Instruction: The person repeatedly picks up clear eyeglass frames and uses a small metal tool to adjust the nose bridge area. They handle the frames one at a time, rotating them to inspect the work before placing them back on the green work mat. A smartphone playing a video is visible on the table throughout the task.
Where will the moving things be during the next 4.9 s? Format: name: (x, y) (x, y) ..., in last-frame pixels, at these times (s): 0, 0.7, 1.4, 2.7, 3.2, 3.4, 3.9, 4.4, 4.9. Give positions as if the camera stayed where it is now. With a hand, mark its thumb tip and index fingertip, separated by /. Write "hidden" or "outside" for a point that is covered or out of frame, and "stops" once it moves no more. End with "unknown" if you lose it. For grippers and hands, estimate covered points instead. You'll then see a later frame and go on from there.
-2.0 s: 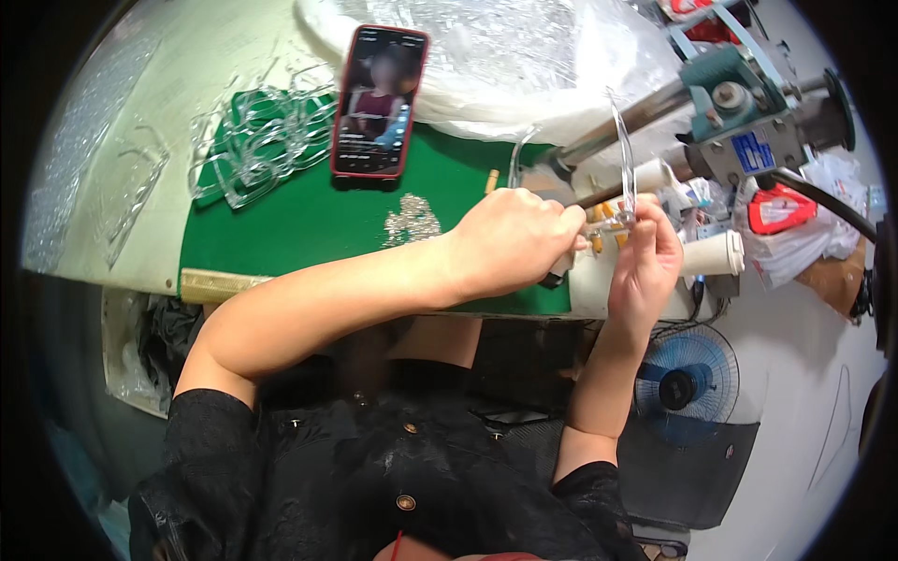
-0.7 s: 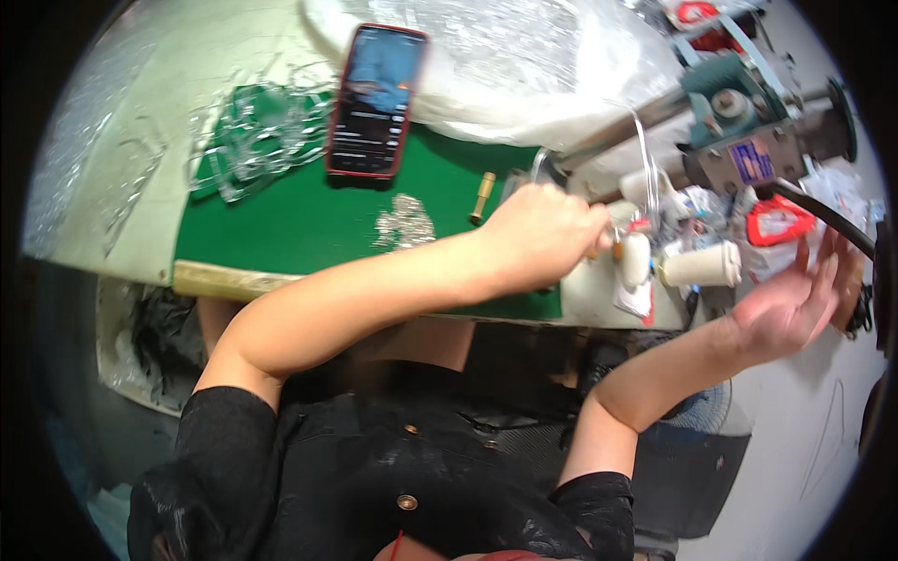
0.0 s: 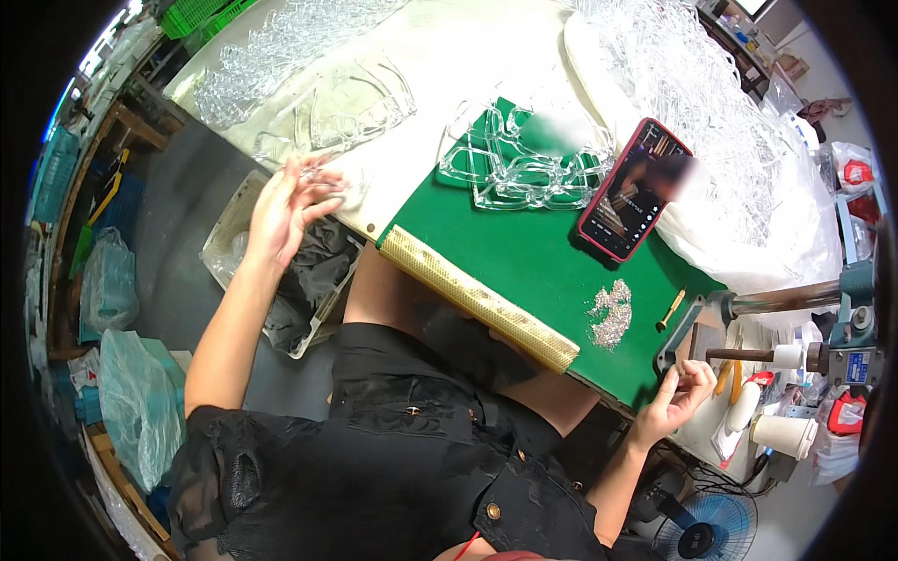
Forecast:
clear eyeglass frame: (330, 175) (401, 116) hidden hidden hidden hidden hidden hidden hidden
clear eyeglass frame: hidden hidden (517, 136) (556, 313) (617, 372) (641, 395) stops
left hand: (293, 154)/(326, 163) (462, 85)/(472, 38) (522, 21)/(539, 10) (539, 388)/(585, 276) (589, 427)/(650, 342) (616, 434)/(670, 372) (619, 429)/(666, 375) (622, 428)/(668, 367) (627, 427)/(670, 366)
right hand: (676, 368)/(684, 363) (664, 370)/(670, 365) (628, 370)/(633, 359) (615, 355)/(624, 352) (661, 371)/(663, 379) (641, 404)/(661, 401) (638, 406)/(661, 394) (642, 405)/(660, 392) (647, 414)/(658, 397)

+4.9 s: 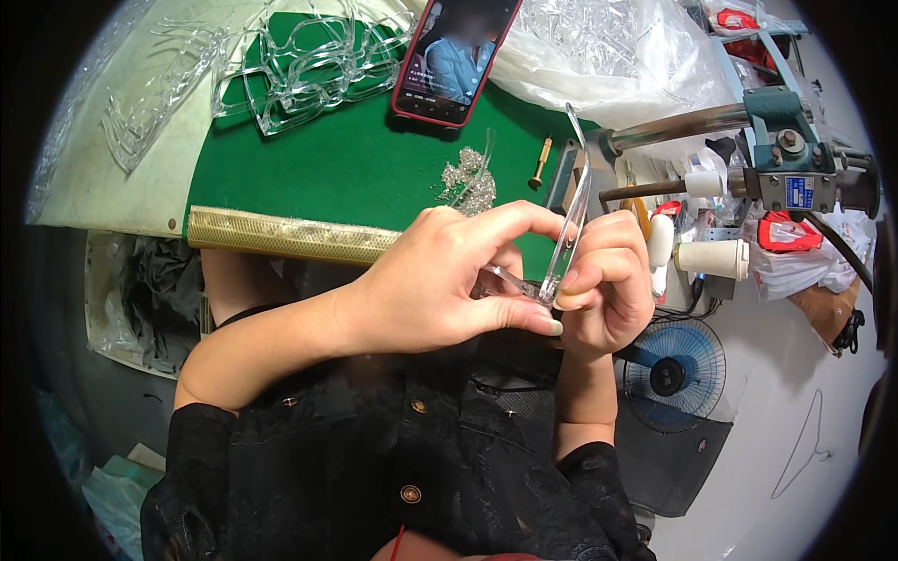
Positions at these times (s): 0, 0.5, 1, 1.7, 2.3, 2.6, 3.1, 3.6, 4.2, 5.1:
clear eyeglass frame: (536, 273) (537, 269) (568, 240) (672, 191) (685, 189) (686, 195) (472, 160) (226, 264) (306, 192) (365, 223)
press lever with red knob: (843, 250) (843, 250) (843, 250) (843, 250) (843, 250) (817, 314) (834, 241) stops
left hand: (540, 322)/(564, 233) (533, 316)/(563, 225) (557, 281)/(589, 199) (638, 215)/(649, 210) (659, 204)/(663, 199) (663, 208)/(667, 202) (410, 240)/(527, 145) (117, 152)/(176, 128) (304, 235)/(316, 96) (374, 286)/(369, 131)
right hand: (558, 306)/(564, 275) (547, 281)/(571, 266) (577, 264)/(585, 230) (696, 214)/(689, 183) (813, 265)/(812, 238) (806, 313)/(805, 306) (536, 245)/(536, 223) (501, 236)/(500, 225) (498, 242)/(502, 236) (504, 250)/(513, 244)

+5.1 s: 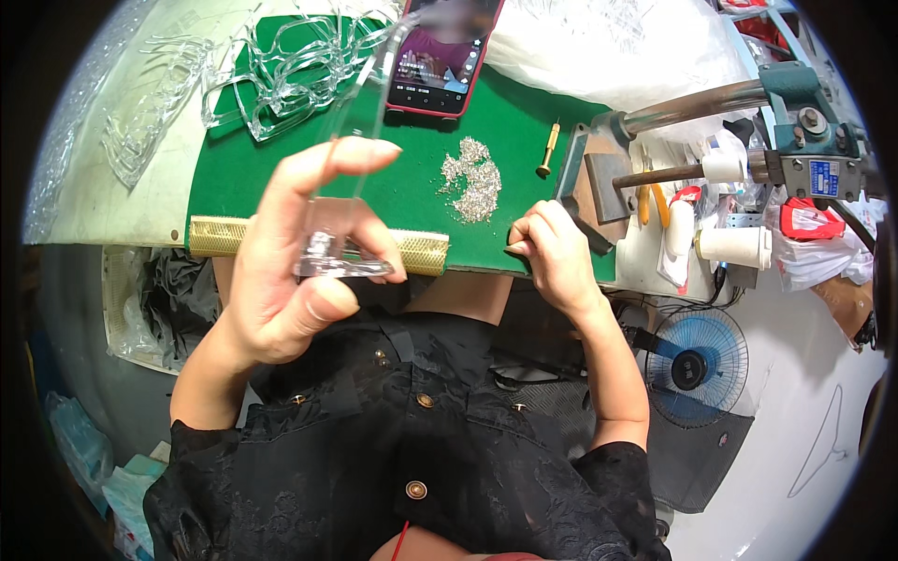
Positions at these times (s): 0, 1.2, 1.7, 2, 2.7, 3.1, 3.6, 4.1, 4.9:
clear eyeglass frame: (341, 231) (541, 262) (545, 265) (544, 263) (551, 261) stops
left hand: (338, 303)/(350, 133) (561, 308)/(572, 202) (564, 312)/(569, 203) (566, 305)/(566, 192) (578, 314)/(573, 199) (575, 317)/(568, 200) (575, 321)/(568, 198) (579, 312)/(574, 200) (573, 320)/(570, 194)
right hand: (514, 244)/(523, 238) (569, 266)/(584, 248) (571, 261)/(584, 248) (567, 248)/(580, 241) (583, 255)/(583, 247) (571, 257)/(584, 249) (564, 253)/(585, 249) (559, 259)/(585, 252) (567, 268)/(588, 253)

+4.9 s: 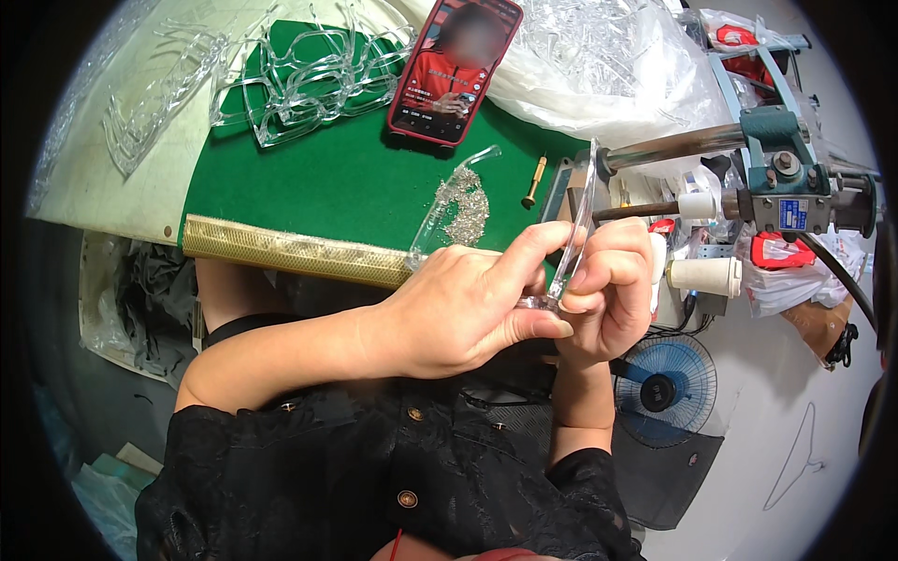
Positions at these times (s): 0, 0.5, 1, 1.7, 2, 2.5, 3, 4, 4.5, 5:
clear eyeglass frame: (542, 285) (539, 286) (550, 286) (551, 287) (547, 290) (543, 287) (583, 231) (681, 220) (677, 213) (669, 212)
left hand: (555, 338)/(558, 224) (553, 333)/(562, 224) (572, 331)/(572, 234) (565, 320)/(577, 262) (570, 316)/(581, 263) (561, 314)/(574, 258) (600, 277)/(603, 188) (658, 243)/(638, 230) stops
right hand: (555, 291)/(572, 279) (536, 293)/(579, 272) (557, 303)/(594, 264) (558, 291)/(571, 269) (561, 294)/(564, 261) (555, 302)/(564, 258) (593, 273)/(581, 241) (705, 230)/(702, 226) (698, 222)/(698, 221) (837, 342)/(847, 297)

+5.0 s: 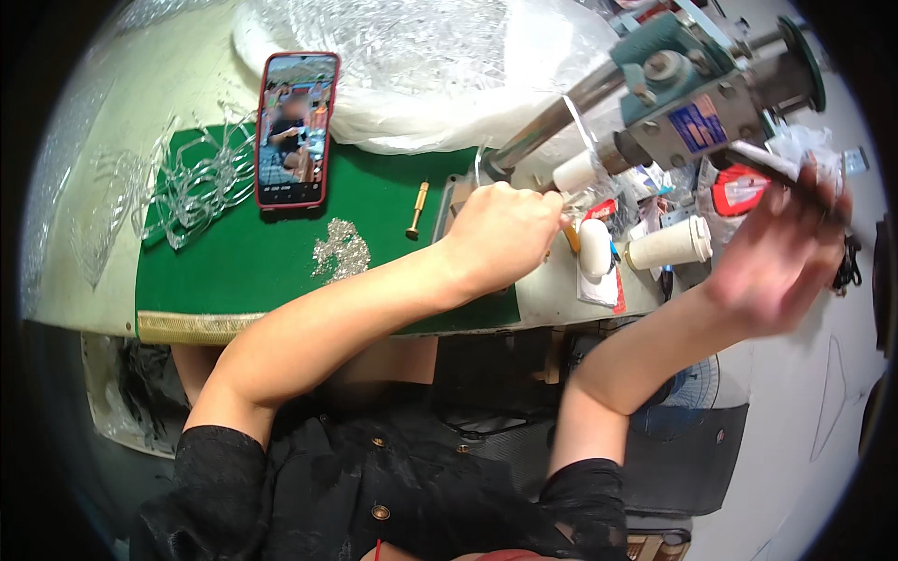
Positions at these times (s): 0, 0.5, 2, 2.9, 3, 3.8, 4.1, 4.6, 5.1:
clear eyeglass frame: (568, 189) (469, 193) hidden hidden hidden hidden hidden hidden hidden
clear eyeglass frame: hidden hidden (118, 113) (249, 314) (249, 314) (243, 311) (245, 312) (298, 316) (363, 323)
press lever with red knob: (800, 182) (776, 157) stops
left hand: (562, 221)/(537, 220) (460, 242)/(459, 233) (113, 49)/(134, 63) (284, 375)/(259, 268) (284, 374)/(259, 267) (278, 372)/(248, 273) (280, 362)/(246, 270) (327, 379)/(308, 254) (379, 370)/(383, 267)
right hand: (831, 267)/(827, 201) (726, 229)/(758, 200) (380, 334)/(371, 291) (401, 291)/(393, 283) (401, 292)/(392, 285) (387, 305)/(393, 299) (384, 296)/(393, 297) (401, 282)/(410, 284) (364, 338)/(387, 309)

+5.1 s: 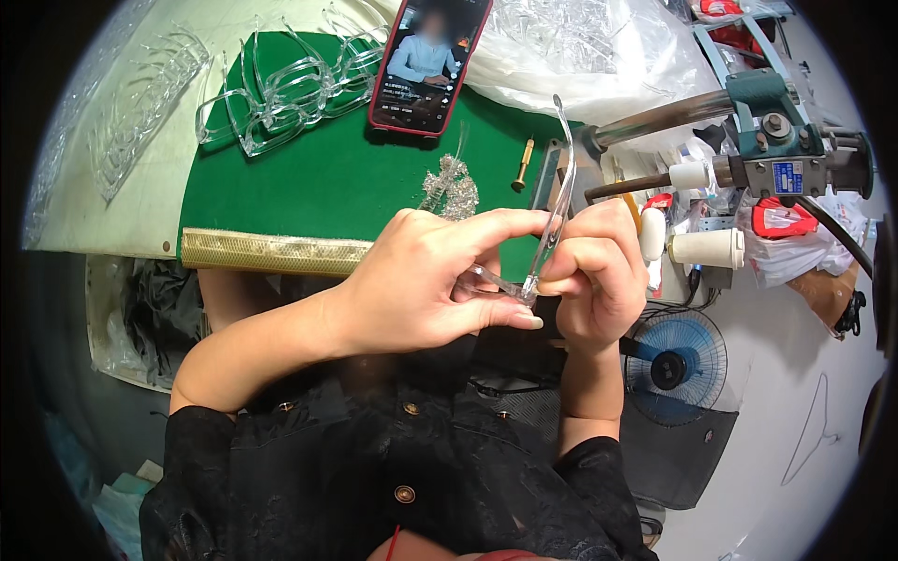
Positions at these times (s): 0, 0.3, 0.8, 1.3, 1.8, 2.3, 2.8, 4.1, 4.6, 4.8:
clear eyeglass frame: (516, 269) (517, 271) (519, 269) (519, 268) (521, 266) (580, 214) (664, 187) (497, 205) (226, 273) (266, 240)
left hand: (514, 318)/(543, 218) (520, 325)/(546, 223) (519, 318)/(549, 221) (521, 319)/(550, 219) (525, 313)/(550, 216) (579, 257)/(606, 167) (632, 208)/(638, 203) (420, 279)/(539, 179) (132, 207)/(182, 151) (239, 204)/(281, 127)
right hand: (527, 285)/(550, 260) (528, 291)/(547, 261) (529, 286)/(548, 259) (525, 283)/(549, 259) (525, 292)/(550, 262) (598, 252)/(597, 195) (682, 199)/(672, 196) (499, 260)/(506, 217) (502, 249)/(502, 235) (489, 245)/(495, 237)

